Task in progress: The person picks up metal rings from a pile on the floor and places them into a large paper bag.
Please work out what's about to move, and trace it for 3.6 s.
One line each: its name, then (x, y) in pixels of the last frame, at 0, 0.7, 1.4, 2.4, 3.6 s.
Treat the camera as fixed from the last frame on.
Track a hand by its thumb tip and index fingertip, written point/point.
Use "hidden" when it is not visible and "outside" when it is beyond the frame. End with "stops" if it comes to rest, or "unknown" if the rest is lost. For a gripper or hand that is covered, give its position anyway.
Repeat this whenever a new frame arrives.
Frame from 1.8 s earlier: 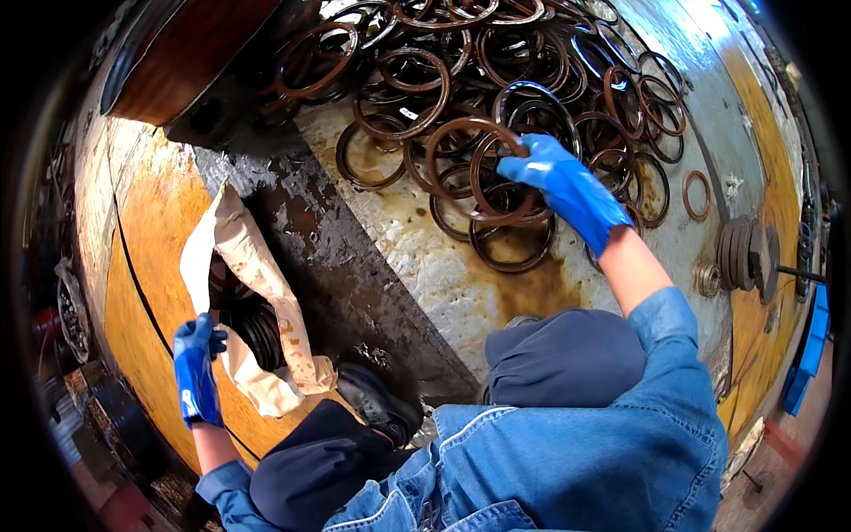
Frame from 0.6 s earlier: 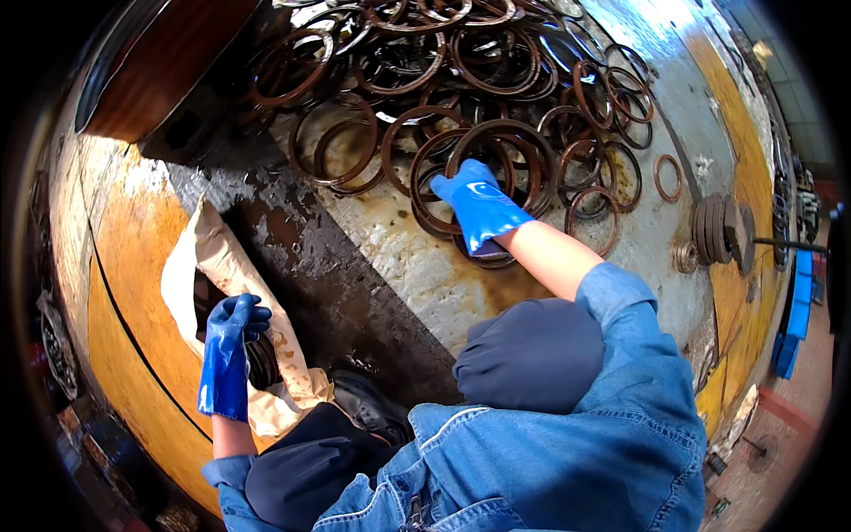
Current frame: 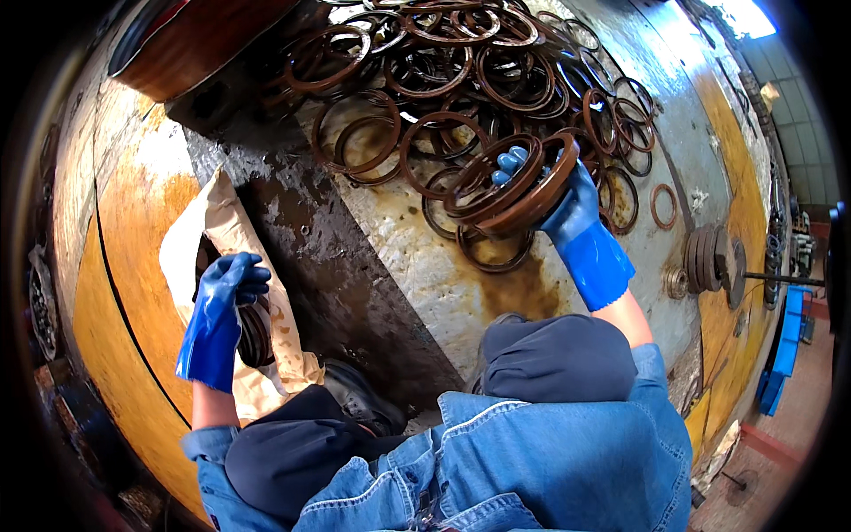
bunch of rusty metal rings: (512, 184) (333, 256) (323, 264) (271, 235) (257, 294)
left hand: (251, 249)/(264, 256) (300, 244)/(325, 247) (300, 257)/(323, 247) (115, 317)/(123, 292) (188, 307)/(184, 308)
right hand: (576, 146)/(529, 142) (324, 256)/(324, 257) (312, 297)/(314, 284) (289, 300)/(288, 287) (305, 307)/(302, 307)

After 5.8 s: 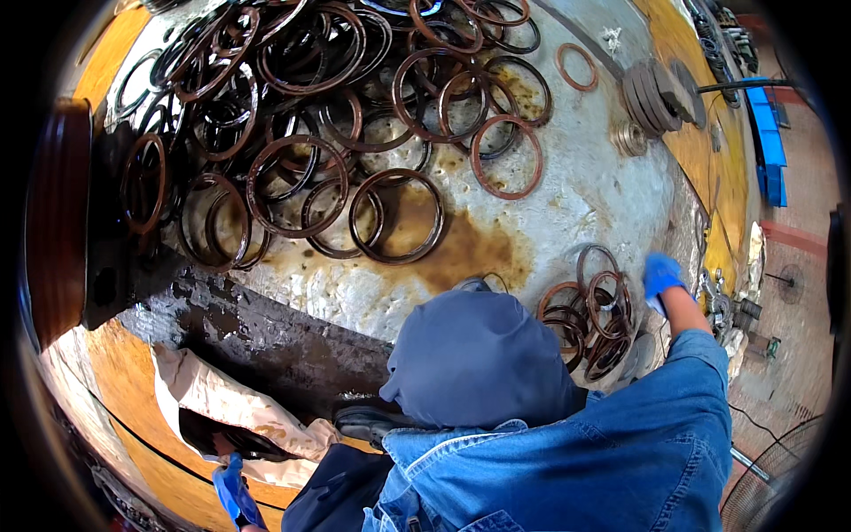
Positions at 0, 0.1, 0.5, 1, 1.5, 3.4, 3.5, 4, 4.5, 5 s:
small reddish metal ring: (507, 157) (507, 157) (508, 155) (568, 201) (628, 259) hidden hidden hidden hidden hidden
bunch of rusty metal rings: hidden hidden hidden hidden (492, 112) (456, 19) (465, 27) (556, 152) (561, 180) (577, 185)
left hand: (235, 457)/(238, 465) (233, 450)/(237, 457) (231, 445)/(237, 455) (237, 456)/(239, 460) (238, 452)/(245, 457) (236, 453)/(247, 458) (229, 451)/(241, 456) (167, 414)/(179, 421) (190, 402)/(197, 403) (186, 406)/(194, 407)
right hand: (650, 284)/(653, 275) (591, 227)/(601, 220) (484, 179)/(487, 177) (545, 219)/(562, 198) (453, 148)/(473, 124) (430, 51)/(446, 34) (438, 53)/(452, 37) (580, 135)/(568, 129) (583, 167)/(573, 162) (606, 173)/(596, 166)

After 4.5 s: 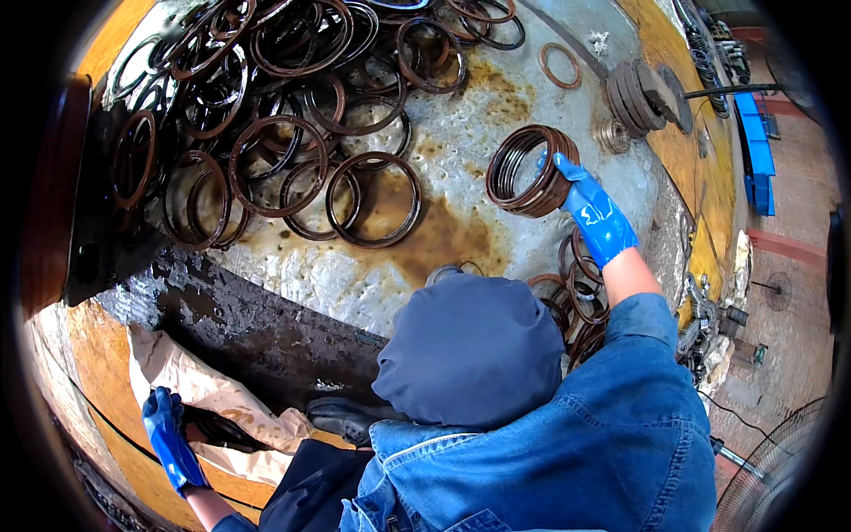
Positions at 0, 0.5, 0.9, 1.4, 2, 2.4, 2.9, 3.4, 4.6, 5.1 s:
bunch of rusty metal rings: (532, 170) (548, 175) (622, 227) (552, 138) (201, 413) (253, 441) hidden hidden hidden hidden
bunch of rusty metal rings: hidden hidden hidden hidden hidden hidden (187, 207) (187, 207) (255, 153) (207, 23)
left hand: (159, 390)/(167, 392) (157, 396)/(165, 397) (147, 414)/(152, 411) (155, 425)/(141, 432) (209, 456)/(211, 467) (218, 482)/(227, 491) (219, 467)/(236, 480) (199, 461)/(212, 468) (221, 439)/(231, 447) (226, 441)/(235, 448)
right hand: (553, 157)/(544, 153) (576, 161)/(567, 156) (622, 228)/(619, 226) (560, 151)/(553, 143) (243, 412)/(239, 413) (279, 424)/(277, 421) (229, 437)/(226, 435) (232, 227)/(224, 218) (282, 208)/(279, 199) (234, 43)/(231, 38)

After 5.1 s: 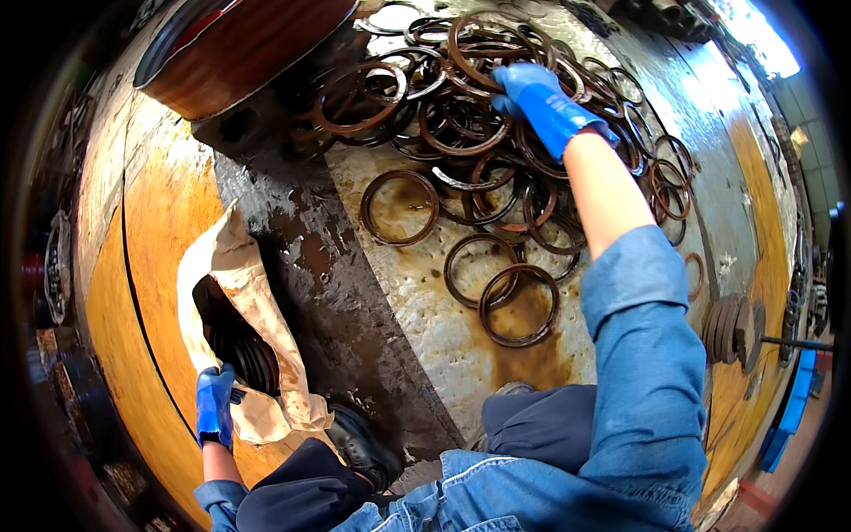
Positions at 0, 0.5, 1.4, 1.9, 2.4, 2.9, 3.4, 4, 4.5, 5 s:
large paper bag: (247, 330) (248, 332) (240, 349) (245, 351) (236, 350) (237, 324) (237, 334) (246, 329) (241, 331) (238, 337)
bunch of rusty metal rings: (495, 53) (479, 99) (353, 300) (248, 329) (232, 366) hidden hidden hidden hidden hidden
brown metal ring: (399, 207) (399, 207) (399, 207) (399, 207) (400, 207) (402, 206) (403, 205) (399, 269) (398, 289) (398, 289)
bunch of rusty metal rings: hidden hidden hidden hidden hidden hidden (393, 200) (409, 216) (541, 90) (533, 123)
left hand: (228, 365)/(231, 377) (228, 364)/(231, 379) (230, 366)/(235, 378) (218, 372)/(223, 387) (194, 384)/(197, 401) (194, 375)/(200, 394) (200, 359)/(207, 383) (203, 355)/(211, 378) (201, 358)/(209, 378) (200, 362)/(208, 381)
right hand: (507, 94)/(505, 86) (480, 151)/(476, 136) (347, 296)/(346, 288) (272, 369)/(264, 355) (273, 391)/(270, 391) (216, 346)/(215, 343) (419, 247)/(414, 240) (405, 230)/(411, 234) (550, 89)/(555, 88) (530, 161)/(539, 137)

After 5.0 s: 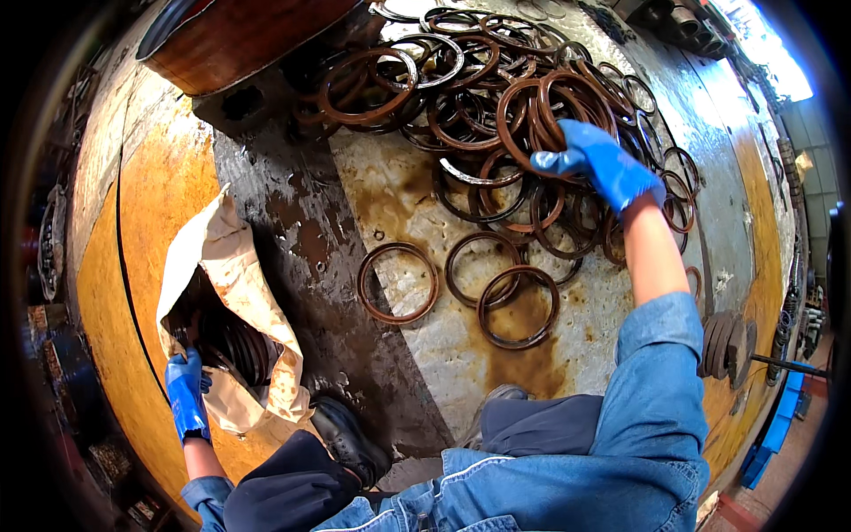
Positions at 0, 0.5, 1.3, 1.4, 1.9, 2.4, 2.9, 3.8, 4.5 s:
large paper bag: (230, 319) (231, 317) (229, 331) (227, 337) (229, 328) (230, 334) (225, 312) (235, 313) (231, 318)
bunch of rusty metal rings: (552, 124) (557, 141) (386, 198) (302, 257) (230, 355) (236, 362) hidden hidden hidden
bunch of rusty metal rings: hidden hidden hidden hidden hidden hidden hidden (373, 84) (366, 112)
left hand: (191, 344)/(197, 364) (191, 341)/(199, 360) (195, 344)/(201, 359) (193, 354)/(198, 368) (185, 370)/(188, 385) (187, 376)/(188, 396) (188, 378)/(192, 391) (210, 352)/(213, 372) (209, 354)/(214, 372)
right hand: (545, 161)/(556, 139) (557, 175)/(558, 157) (395, 170)/(378, 166) (289, 262)/(286, 246) (250, 397)/(248, 381) (278, 394)/(279, 394) (225, 428)/(226, 424) (399, 125)/(393, 73) (372, 125)/(389, 118)

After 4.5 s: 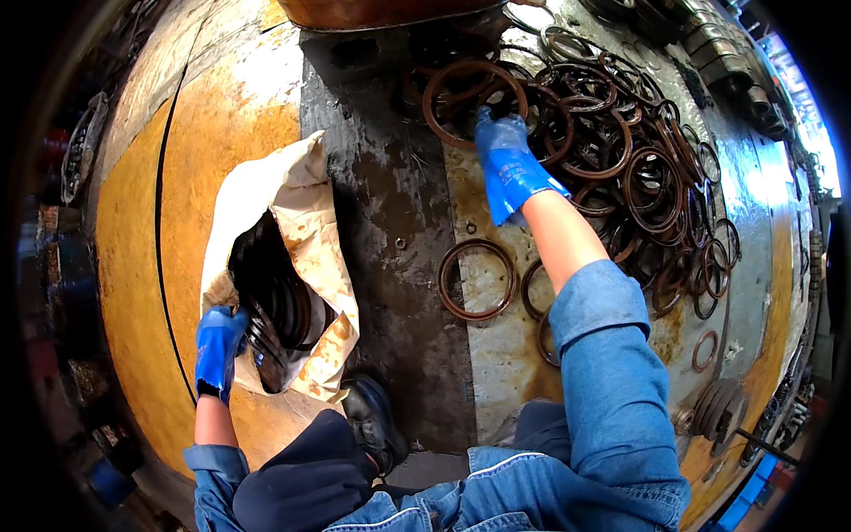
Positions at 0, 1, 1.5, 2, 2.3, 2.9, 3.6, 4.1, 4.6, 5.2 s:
large paper bag: (279, 273) (281, 278) (275, 293) (274, 293) (272, 293) (268, 303) (278, 300) (268, 309) (277, 303) (280, 284)
bunch of rusty metal rings: (475, 105) (524, 196) (402, 205) (277, 311) (250, 307) (257, 303) (265, 288) (249, 312) (243, 313) hidden
left hand: (245, 306)/(244, 326) (244, 303)/(244, 316) (240, 304)/(240, 323) (213, 315)/(213, 332) (199, 313)/(195, 336) (195, 313)/(197, 332) (205, 310)/(205, 329) (197, 318)/(198, 337) (195, 320)/(185, 341) (205, 307)/(202, 324)
right hand: (480, 119)/(493, 117) (527, 180)/(516, 179) (396, 256)/(391, 242) (329, 352)/(320, 348) (294, 342)/(290, 340) (311, 341)/(300, 335) (301, 338)/(290, 331) (290, 349)/(284, 347) (286, 326)/(287, 324) (237, 293)/(241, 286)

